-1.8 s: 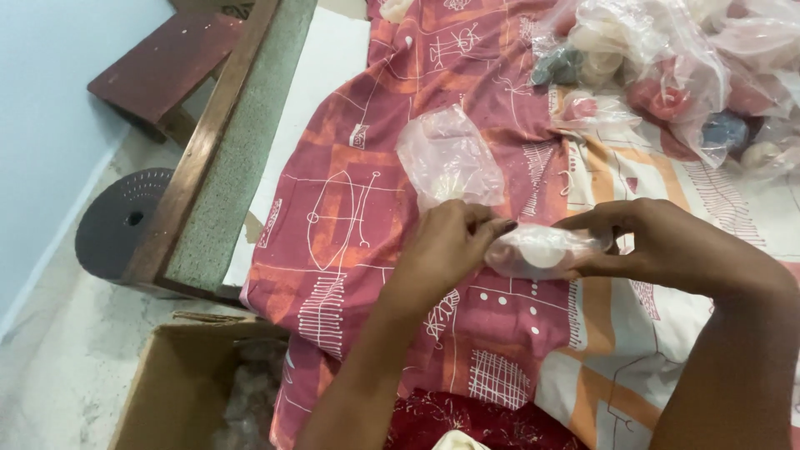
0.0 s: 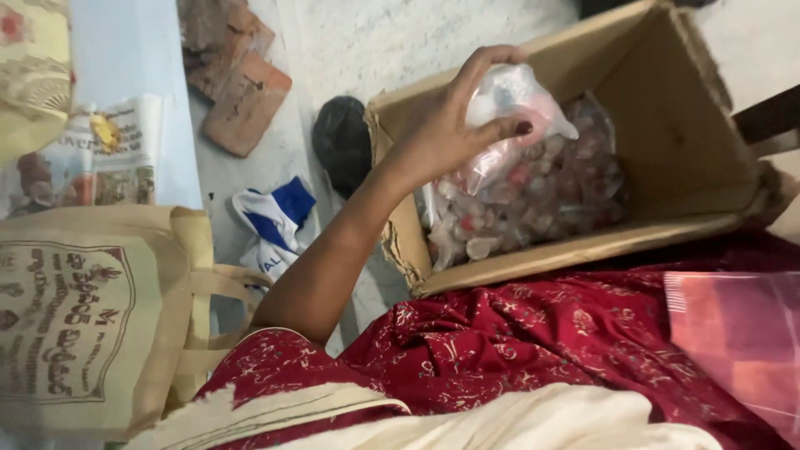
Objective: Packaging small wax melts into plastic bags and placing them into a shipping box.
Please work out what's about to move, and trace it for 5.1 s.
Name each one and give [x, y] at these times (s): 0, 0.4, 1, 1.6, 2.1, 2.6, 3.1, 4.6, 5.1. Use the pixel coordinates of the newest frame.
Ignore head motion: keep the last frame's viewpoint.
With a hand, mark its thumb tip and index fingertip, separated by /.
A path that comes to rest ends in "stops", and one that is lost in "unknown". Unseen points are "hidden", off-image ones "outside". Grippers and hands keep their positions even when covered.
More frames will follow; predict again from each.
clear zip bag of white, pink and blue wax melts: [515, 115] [513, 81] [580, 139] [586, 118] hidden hidden hidden hidden hidden
left hand: [527, 123]/[517, 57] [498, 78]/[470, 23] [568, 128]/[574, 90] [581, 129]/[563, 86] [549, 139]/[536, 85] outside unknown

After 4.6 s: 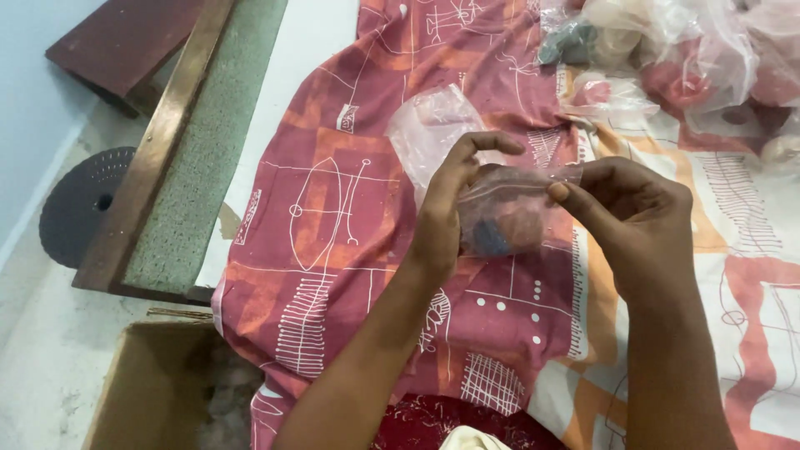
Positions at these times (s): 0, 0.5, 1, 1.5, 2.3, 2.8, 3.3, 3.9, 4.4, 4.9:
small zip bag of blue and peach wax melts: [510, 215] [530, 214] [528, 211] [550, 221] [556, 220] [558, 221] [556, 226] [549, 226] [551, 229] [546, 224]
left hand: [474, 163]/[509, 155] [524, 201]/[522, 184] [533, 205]/[532, 186] [538, 208]/[528, 196] [547, 205]/[537, 191] [548, 201]/[532, 186] [548, 206]/[536, 190] [542, 202]/[536, 189] [532, 196]/[527, 184] [525, 187]/[521, 180]
right hand: [559, 192]/[561, 180] [567, 196]/[572, 180] [564, 202]/[571, 190] [579, 215]/[584, 195] [577, 210]/[584, 191] [572, 209]/[580, 190] [561, 220]/[570, 197] stops

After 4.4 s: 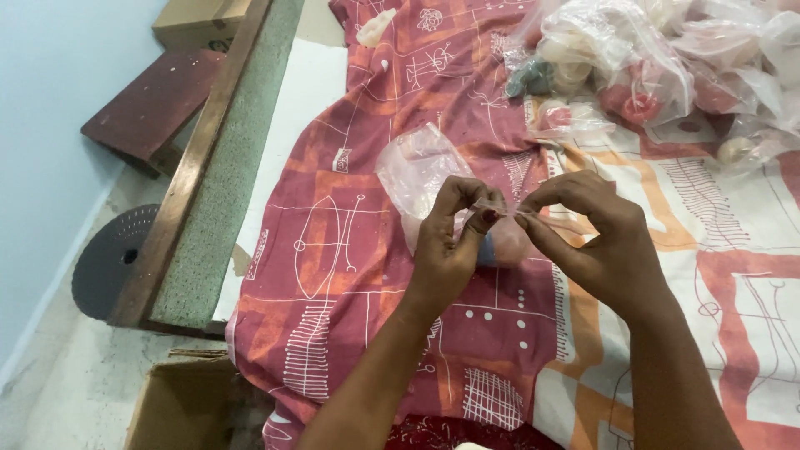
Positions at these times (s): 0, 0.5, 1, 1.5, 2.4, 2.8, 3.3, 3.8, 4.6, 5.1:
small zip bag of blue and peach wax melts: [510, 239] [505, 235] [502, 231] [512, 230] [509, 230] [509, 227] [510, 221] [502, 221] [509, 227] [512, 226]
left hand: [494, 211]/[489, 201] [487, 204]/[483, 198] [475, 200]/[472, 191] [508, 211]/[489, 193] [497, 212]/[472, 168] [468, 190]/[464, 153] [470, 187]/[467, 158] [483, 198]/[465, 154] [499, 212]/[469, 165] [507, 215]/[495, 183]
right hand: [525, 225]/[533, 207] [527, 228]/[529, 207] [527, 225]/[530, 206] [528, 221]/[534, 204] [545, 217]/[552, 201] [553, 210]/[562, 196] [563, 191]/[557, 195] [551, 191]/[542, 192] [524, 215]/[521, 199] [527, 220]/[527, 206]

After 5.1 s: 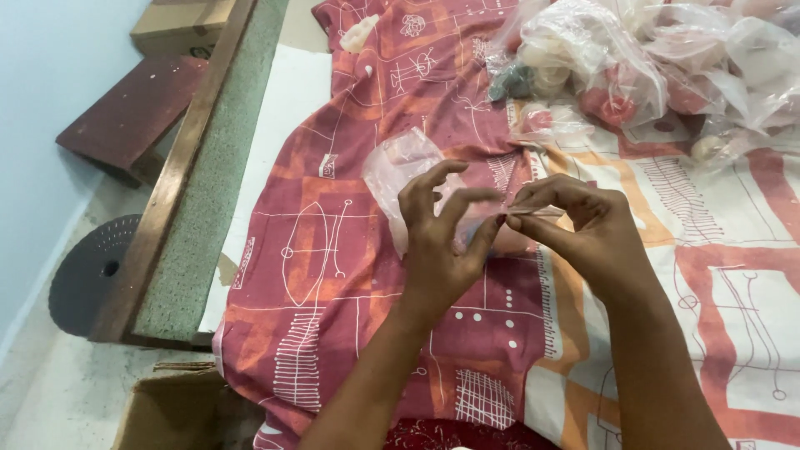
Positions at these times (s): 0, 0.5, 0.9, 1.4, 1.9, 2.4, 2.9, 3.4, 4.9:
left hand: [499, 220]/[488, 190] [498, 221]/[496, 208] [495, 217]/[493, 204] [498, 219]/[493, 207] [501, 226]/[497, 212] [500, 222]/[495, 209] [497, 226]/[497, 214] [500, 228]/[497, 215] [493, 228]/[493, 209]
right hand: [518, 226]/[518, 212] [517, 228]/[513, 209] [520, 225]/[515, 214] [519, 226]/[517, 215] [518, 232]/[522, 222] [520, 229]/[518, 210] [519, 236]/[521, 228] [515, 241]/[507, 224] [514, 236]/[519, 213]

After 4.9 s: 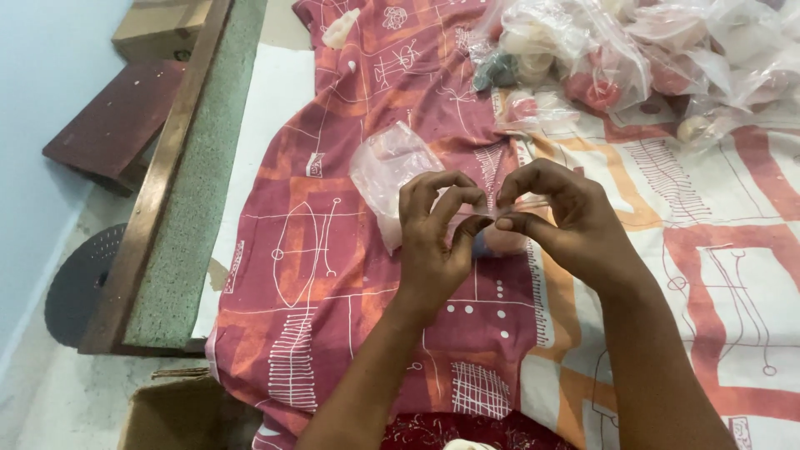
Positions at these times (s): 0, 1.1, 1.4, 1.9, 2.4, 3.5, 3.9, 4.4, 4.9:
small zip bag of blue and peach wax melts: [499, 233] [499, 229] [502, 225] [499, 221] [500, 232] [495, 228] [481, 217] stops
left hand: [480, 218]/[479, 199] [477, 208]/[471, 196] [482, 205]/[471, 195] [474, 200]/[461, 189] [485, 211]/[476, 203] [486, 211]/[480, 200] [465, 197]/[465, 183] [459, 196]/[435, 177] [459, 205]/[478, 207]
right hand: [502, 225]/[505, 201] [503, 217]/[506, 202] [505, 211]/[510, 198] [513, 207]/[515, 193] [504, 224]/[499, 206] [508, 220]/[506, 206] [517, 202]/[518, 193] [518, 198]/[521, 190] [522, 194]/[522, 184]

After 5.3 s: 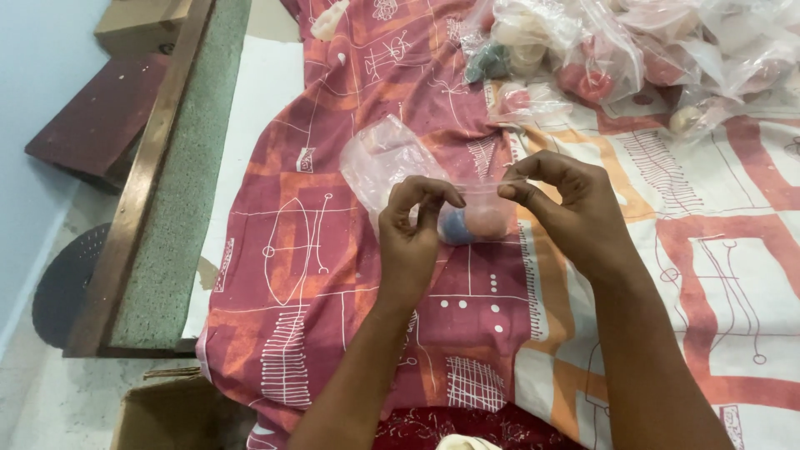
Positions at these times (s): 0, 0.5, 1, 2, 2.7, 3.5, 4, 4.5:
small zip bag of blue and peach wax melts: [475, 212] [471, 215] [486, 210] [492, 206] [499, 210] [501, 211] [499, 212] [512, 217]
left hand: [444, 196]/[454, 197] [447, 198]/[461, 197] [464, 207]/[477, 198] [480, 207]/[468, 180] [470, 201]/[470, 188] [477, 200]/[477, 190] [486, 198]/[490, 181] [494, 216]/[508, 196]
right hand: [507, 192]/[509, 184] [505, 202]/[514, 192] [522, 185]/[526, 176] [533, 186]/[527, 166] [523, 198]/[525, 185] [525, 200]/[522, 189] [530, 200]/[530, 196] [533, 196]/[533, 197]

